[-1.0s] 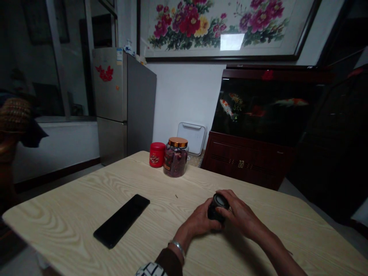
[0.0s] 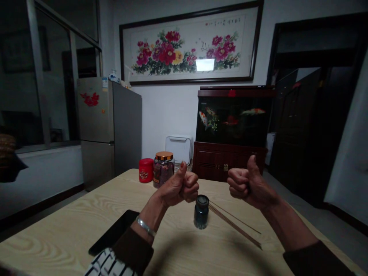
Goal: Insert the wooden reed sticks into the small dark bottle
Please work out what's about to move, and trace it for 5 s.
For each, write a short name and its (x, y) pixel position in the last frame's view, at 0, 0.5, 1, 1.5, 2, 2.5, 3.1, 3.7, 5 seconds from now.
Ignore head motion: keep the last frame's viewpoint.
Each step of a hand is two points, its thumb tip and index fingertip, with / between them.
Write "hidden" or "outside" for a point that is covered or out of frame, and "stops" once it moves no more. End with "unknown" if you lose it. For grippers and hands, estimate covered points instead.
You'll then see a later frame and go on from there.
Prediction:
round black bottle cap: (202, 201) (202, 201) (202, 201) (200, 199) (200, 198) (200, 198) (200, 199) (212, 215) (197, 249)
left hand: (184, 160)/(184, 185) (185, 178)/(186, 204) (183, 188)/(184, 197) (206, 221)/(203, 205) (206, 220)/(203, 205) (205, 220)/(202, 206) (205, 220)/(202, 206) (206, 220)/(202, 204) (207, 219)/(202, 202)
right hand: (251, 155)/(247, 182) (243, 177)/(242, 204) (221, 189)/(222, 201) (197, 203)/(201, 198) (196, 203)/(200, 195) (200, 204)/(197, 195) (200, 209)/(195, 193) (208, 219)/(211, 209) (233, 208)/(234, 213)

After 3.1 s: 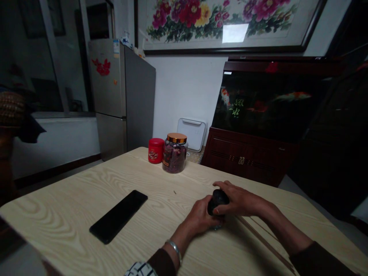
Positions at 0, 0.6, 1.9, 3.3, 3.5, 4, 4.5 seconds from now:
round black bottle cap: (220, 198) (237, 223) (211, 258) stops
wooden reed stick: hidden hidden (244, 206) (218, 173) stops
right hand: (220, 211)/(213, 188) (233, 228)/(236, 215) (257, 213)/(258, 218) (240, 206)/(240, 209) (245, 219)/(245, 219) (244, 214)/(245, 218) (243, 216)/(244, 219)

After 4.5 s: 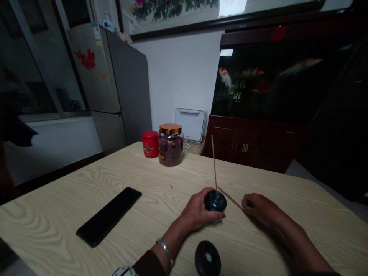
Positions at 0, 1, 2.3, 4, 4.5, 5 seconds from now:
wooden reed stick: hidden (247, 162) (219, 167) stops
wooden reed stick: hidden hidden hidden hidden (274, 161) (232, 167)
right hand: (246, 208)/(247, 211) (242, 167)/(243, 168) unknown

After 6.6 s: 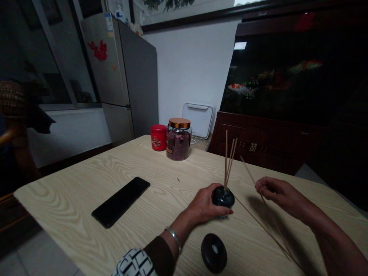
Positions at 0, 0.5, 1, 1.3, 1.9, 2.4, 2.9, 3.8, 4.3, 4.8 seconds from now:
small dark glass bottle: (223, 199) (223, 198) (223, 199) (223, 199) (223, 198) (223, 199) (222, 199) (221, 197) (224, 192) (225, 177)
wooden reed stick: (260, 192) (286, 157) (238, 161) (236, 170) (236, 170) (236, 170) hidden hidden hidden hidden
wooden reed stick: (263, 227) (263, 227) (263, 227) (261, 220) (257, 208) (278, 153) (239, 159) hidden hidden hidden
left hand: (234, 215)/(226, 187) (234, 215)/(226, 188) (234, 214)/(226, 188) (234, 215)/(226, 189) (233, 215)/(226, 189) (233, 215)/(226, 189) (234, 214)/(226, 189) (232, 215)/(224, 184) (223, 213)/(212, 174) (215, 195)/(213, 182)
right hand: (257, 189)/(258, 191) (272, 163)/(276, 160) (231, 178)/(231, 179) (250, 200)/(253, 204) (253, 202)/(256, 206) (263, 164)/(270, 163) (233, 178)/(235, 178) (223, 196)/(221, 190) (222, 195)/(223, 180) (232, 186)/(234, 181)

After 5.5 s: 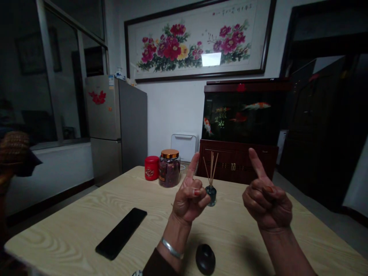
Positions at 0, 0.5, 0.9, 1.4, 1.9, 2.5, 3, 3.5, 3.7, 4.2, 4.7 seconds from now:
small dark glass bottle: (211, 196) (211, 196) (211, 196) (209, 210) stops
round black bottle cap: (205, 258) (205, 258) (205, 258) (205, 258) (205, 258) (205, 258) (219, 195) (211, 199) stops
left hand: (202, 192)/(197, 157) (199, 198)/(196, 169) (202, 206)/(200, 199) (214, 223)/(207, 197) (216, 225)/(210, 205) stops
right hand: (264, 179)/(248, 152) (249, 191)/(239, 168) (212, 193)/(217, 185) (204, 204)/(205, 197) (235, 188)/(238, 194) (215, 251)/(210, 238) (216, 198)/(218, 186) (209, 201)/(215, 196) (208, 201)/(210, 188) (208, 205)/(206, 187) (205, 205)/(208, 197)

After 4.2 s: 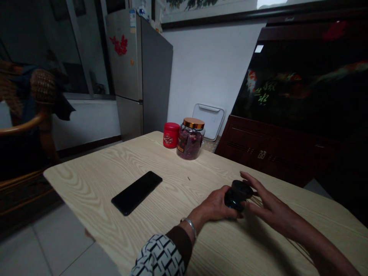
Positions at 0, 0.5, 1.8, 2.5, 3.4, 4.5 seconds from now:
small dark glass bottle: (234, 201) (233, 200) (233, 201) (235, 203) (247, 216) (247, 216)
round black bottle cap: (242, 189) (242, 190) (241, 191) (245, 193) (251, 197) (251, 197)
left hand: (244, 220)/(236, 193) (243, 221)/(237, 194) (243, 221)/(237, 193) (243, 221)/(240, 198) (265, 192)/(235, 203) (233, 177)/(226, 204)
right hand: (242, 198)/(239, 174) (235, 195)/(239, 185) (239, 195)/(237, 182) (240, 197)/(239, 184) (313, 217)/(320, 244) (331, 194)/(313, 228)

